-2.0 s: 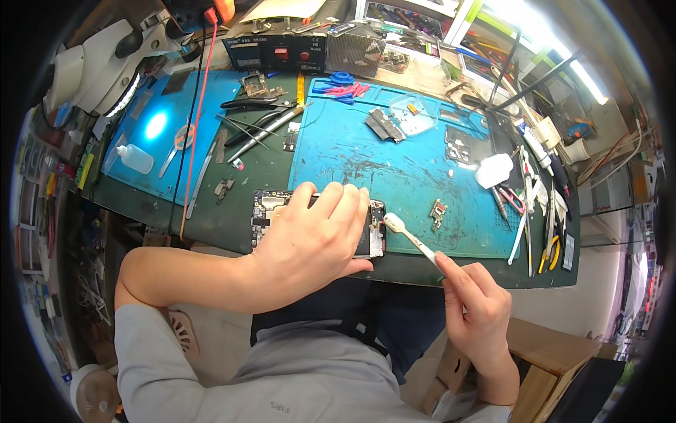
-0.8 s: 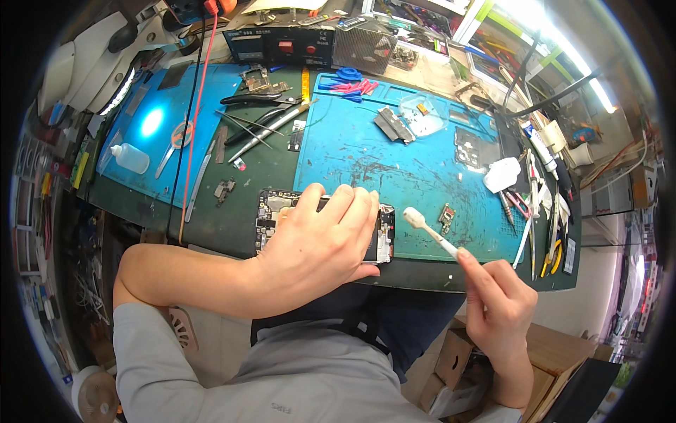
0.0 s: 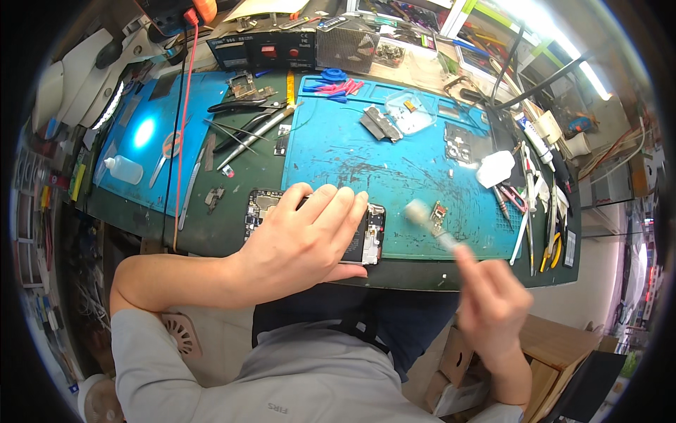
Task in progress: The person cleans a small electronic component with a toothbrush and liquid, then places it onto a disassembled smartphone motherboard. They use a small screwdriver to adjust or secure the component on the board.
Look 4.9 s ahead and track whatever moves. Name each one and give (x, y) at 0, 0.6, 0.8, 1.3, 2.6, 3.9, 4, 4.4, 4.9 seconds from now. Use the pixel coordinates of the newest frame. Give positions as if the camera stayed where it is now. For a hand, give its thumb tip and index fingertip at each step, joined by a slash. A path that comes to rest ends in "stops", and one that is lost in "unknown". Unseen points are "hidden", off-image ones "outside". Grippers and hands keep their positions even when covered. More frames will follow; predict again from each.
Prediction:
white toothbrush: (446, 239) (558, 211) (553, 219) (542, 221) stops
disassembled smartphone: (315, 227) (313, 232) (314, 233) (318, 239) (340, 217) stops
small circuit board: (438, 214) (438, 214) (438, 214) (438, 214) (426, 220) (400, 217) (405, 216) (414, 218) (397, 216)
left hand: (350, 272)/(358, 200) (352, 279)/(357, 205) (351, 280)/(356, 206) (360, 282)/(357, 215) (370, 258)/(390, 229) (365, 258)/(382, 225) (366, 258)/(384, 223) (366, 262)/(391, 226) (360, 264)/(387, 235)
right hand: (473, 279)/(461, 244) (561, 257)/(567, 229) (555, 253)/(560, 232) (546, 245)/(550, 223) (426, 242)/(431, 212) (404, 238)/(411, 209) (407, 239)/(414, 211) (412, 242)/(420, 213) (397, 243)/(401, 219)

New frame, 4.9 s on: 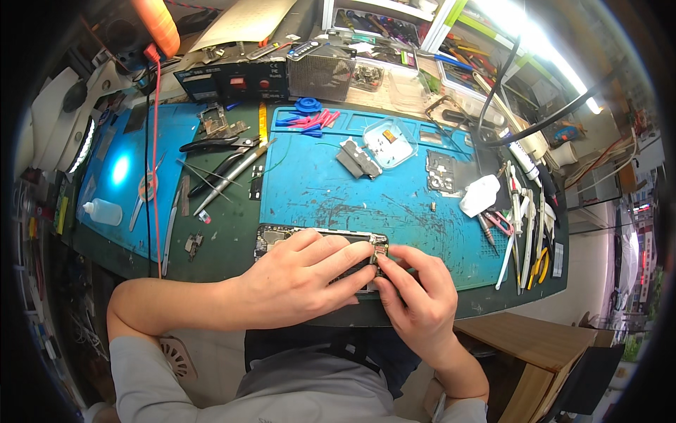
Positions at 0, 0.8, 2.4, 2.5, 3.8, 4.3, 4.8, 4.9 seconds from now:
metal tweezers with yellow band: (518, 261) (518, 261) (518, 261) (518, 261) (531, 302) (432, 298) (427, 298) (427, 297)
left hand: (344, 299)/(370, 273) (339, 300)/(368, 271) (357, 264)/(375, 250) (355, 263)/(374, 250) (352, 257)/(376, 250) (349, 255)/(375, 250) (345, 255)/(373, 250) (343, 255)/(373, 250)
right hand: (381, 278)/(383, 257) (378, 274)/(386, 263) (376, 277)/(388, 266) (375, 278)/(386, 268) (528, 301)/(527, 287) (404, 299)/(421, 271) (401, 296)/(413, 273) (400, 296)/(412, 273)

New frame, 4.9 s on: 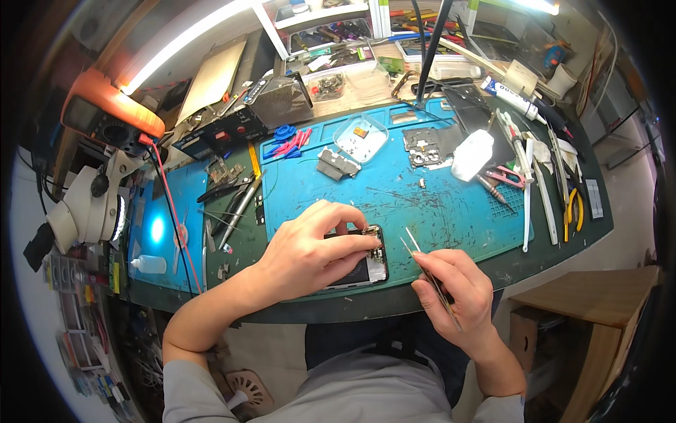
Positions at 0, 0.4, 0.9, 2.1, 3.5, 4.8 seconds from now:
metal tweezers with yellow band: (432, 277) (428, 281) (400, 282) (423, 278) (422, 285) (412, 294)
left hand: (353, 254)/(376, 242) (352, 253)/(373, 243) (353, 257)/(375, 245) (358, 257)/(376, 246) (358, 256)/(376, 243) (363, 253)/(380, 202)
right hand: (413, 282)/(417, 256) (402, 274)/(404, 250) (392, 280)/(387, 252) (403, 268)/(405, 249) (400, 277)/(401, 258) (395, 284)/(394, 266)

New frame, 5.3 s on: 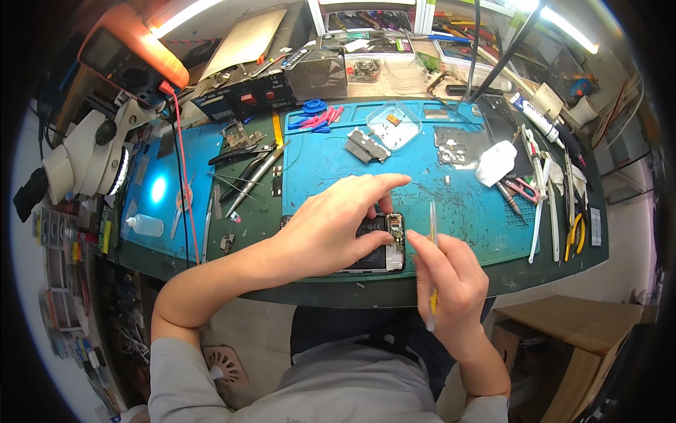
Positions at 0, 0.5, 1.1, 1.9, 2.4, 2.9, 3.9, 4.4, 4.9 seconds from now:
metal tweezers with yellow band: (433, 264) (426, 257) (429, 284) (412, 292) (412, 294) (418, 264) (424, 263) (431, 262) (430, 258)
left hand: (380, 243)/(406, 180) (367, 244)/(388, 199) (367, 243)/(386, 227) (355, 248)/(389, 227) (351, 269)/(382, 231) (352, 270)/(381, 232) (359, 258)/(405, 221) (362, 247)/(414, 219) (363, 268)/(387, 226)
right hand: (415, 258)/(413, 233) (407, 254)/(402, 228) (403, 280)/(414, 257) (393, 283)/(395, 265) (396, 285)/(398, 268) (383, 278)/(396, 235) (400, 268)/(402, 231) (430, 266)/(405, 234) (426, 261)/(404, 232)

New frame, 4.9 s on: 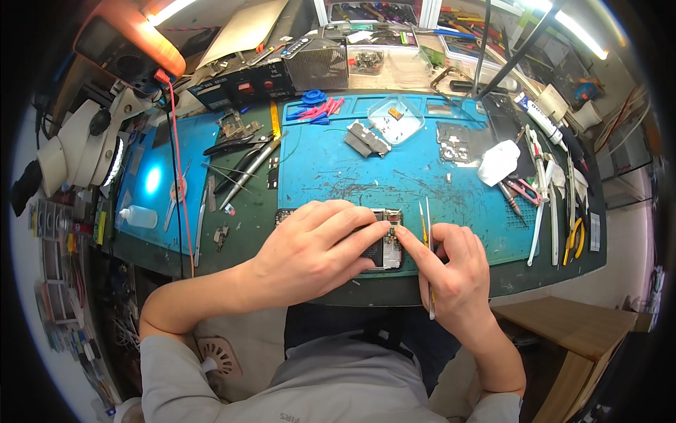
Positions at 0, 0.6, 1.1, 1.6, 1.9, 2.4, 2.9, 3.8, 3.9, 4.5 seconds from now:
metal tweezers with yellow band: (428, 257) (423, 259) (425, 260) (428, 260) (428, 260) (438, 262) (443, 266) (443, 269) stops
left hand: (359, 264)/(385, 222) (362, 283)/(376, 228) (384, 297)/(384, 239) (382, 292)/(384, 238) (376, 288)/(384, 239) (370, 284)/(386, 241) (368, 281)/(386, 243) unknown
right hand: (423, 260)/(401, 229) (424, 262)/(397, 227) (421, 264)/(398, 230) (423, 268)/(398, 231) (424, 270)/(398, 233) (417, 269)/(415, 245) (414, 269)/(410, 252) stops

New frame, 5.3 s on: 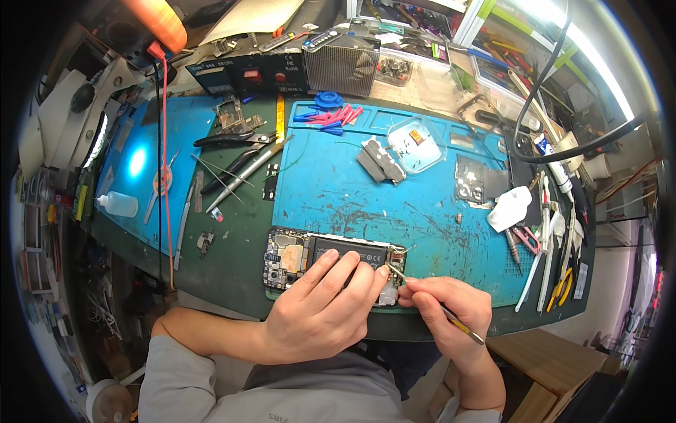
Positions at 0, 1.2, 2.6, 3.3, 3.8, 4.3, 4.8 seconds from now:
right hand: (410, 296)/(407, 281) (411, 291)/(409, 272) (412, 288)/(406, 272) (411, 287)/(406, 272) (420, 296)/(421, 277) (408, 313)/(411, 297) (411, 312)/(415, 291)

